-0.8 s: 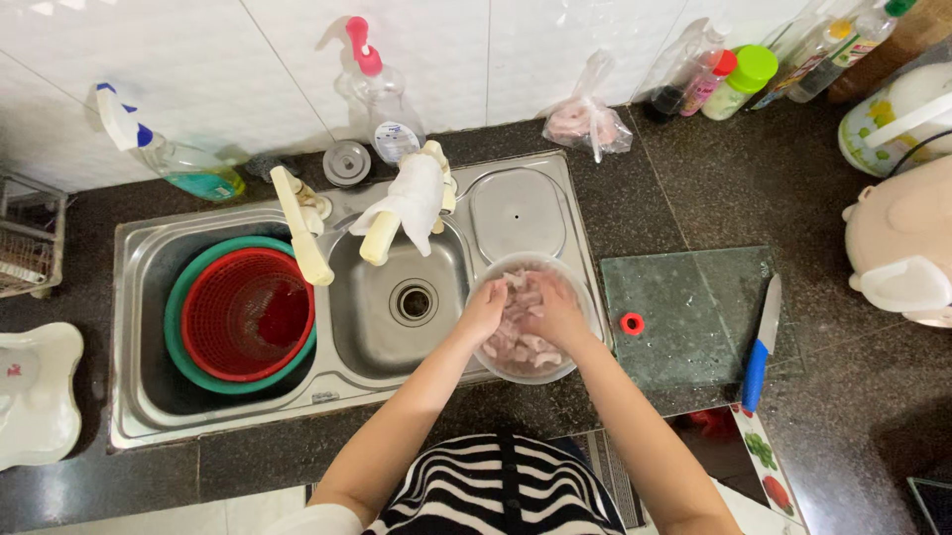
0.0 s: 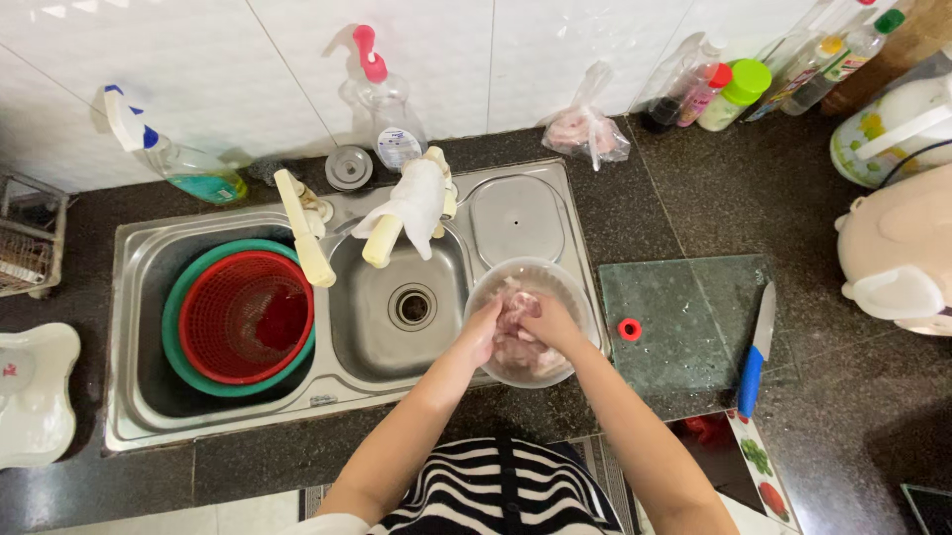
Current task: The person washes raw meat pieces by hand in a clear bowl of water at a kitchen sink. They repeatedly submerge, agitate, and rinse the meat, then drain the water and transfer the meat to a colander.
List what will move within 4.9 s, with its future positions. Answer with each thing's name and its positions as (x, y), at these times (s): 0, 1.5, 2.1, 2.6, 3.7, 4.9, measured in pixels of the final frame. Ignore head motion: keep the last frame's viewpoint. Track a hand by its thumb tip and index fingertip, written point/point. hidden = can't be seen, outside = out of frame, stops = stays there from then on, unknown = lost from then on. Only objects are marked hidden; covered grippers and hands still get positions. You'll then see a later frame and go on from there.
clear plastic bowl: (530, 322) (530, 322) (527, 319) (527, 320) (516, 321) (498, 315)
raw meat pieces: (521, 327) (531, 327) (528, 322) (530, 320) (518, 325) (505, 315)
left hand: (499, 298)/(509, 301) (523, 308)/(514, 312) (536, 334)/(555, 294) (535, 333)/(557, 309) (486, 310)/(484, 283) (505, 317)/(491, 275)
right hand: (522, 322)/(520, 303) (543, 310)/(542, 311) (574, 333)/(573, 321) (577, 340)/(599, 325) (558, 353)/(557, 334) (546, 354)/(552, 331)

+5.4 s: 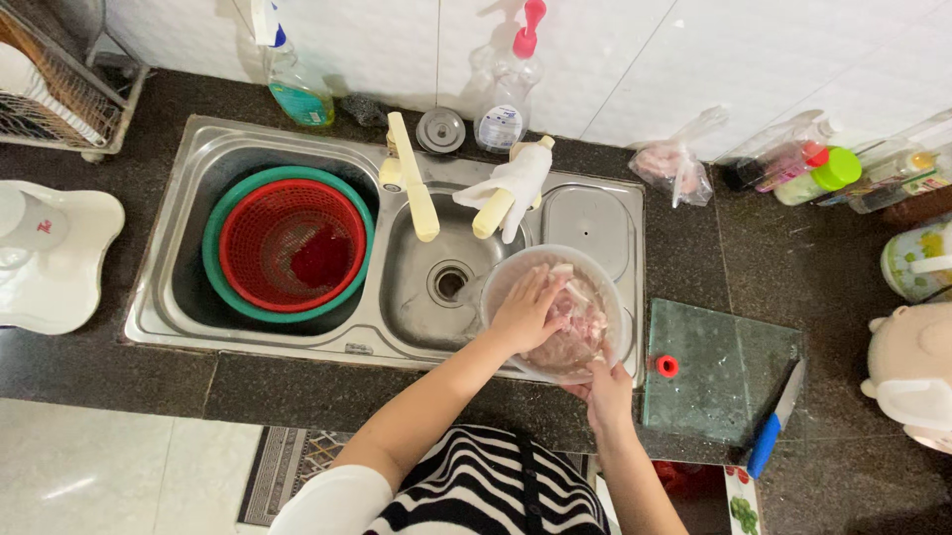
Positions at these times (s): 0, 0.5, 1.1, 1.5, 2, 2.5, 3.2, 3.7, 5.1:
clear plastic bowl: (553, 315) (555, 310) (552, 304) (553, 299) (550, 297) (554, 295) (578, 285) (585, 280) (582, 324)
raw meat pieces: (565, 317) (568, 313) (564, 305) (563, 301) (562, 297) (567, 297) (584, 289) (595, 272) (564, 321)
left hand: (563, 322)/(560, 276) (566, 321)/(561, 273) (567, 323)/(556, 267) (570, 319)/(560, 261) (578, 321)/(559, 257) (584, 317)/(563, 254) (605, 309)/(579, 246) (627, 300)/(618, 263) (523, 308)/(524, 295)
right hand: (592, 363)/(600, 339) (597, 357)/(601, 338) (592, 350)/(594, 330) (593, 345)/(600, 321) (592, 340)/(608, 314) (592, 345)/(619, 309) (604, 349)/(643, 304) (604, 350)/(641, 300) (590, 374)/(592, 364)

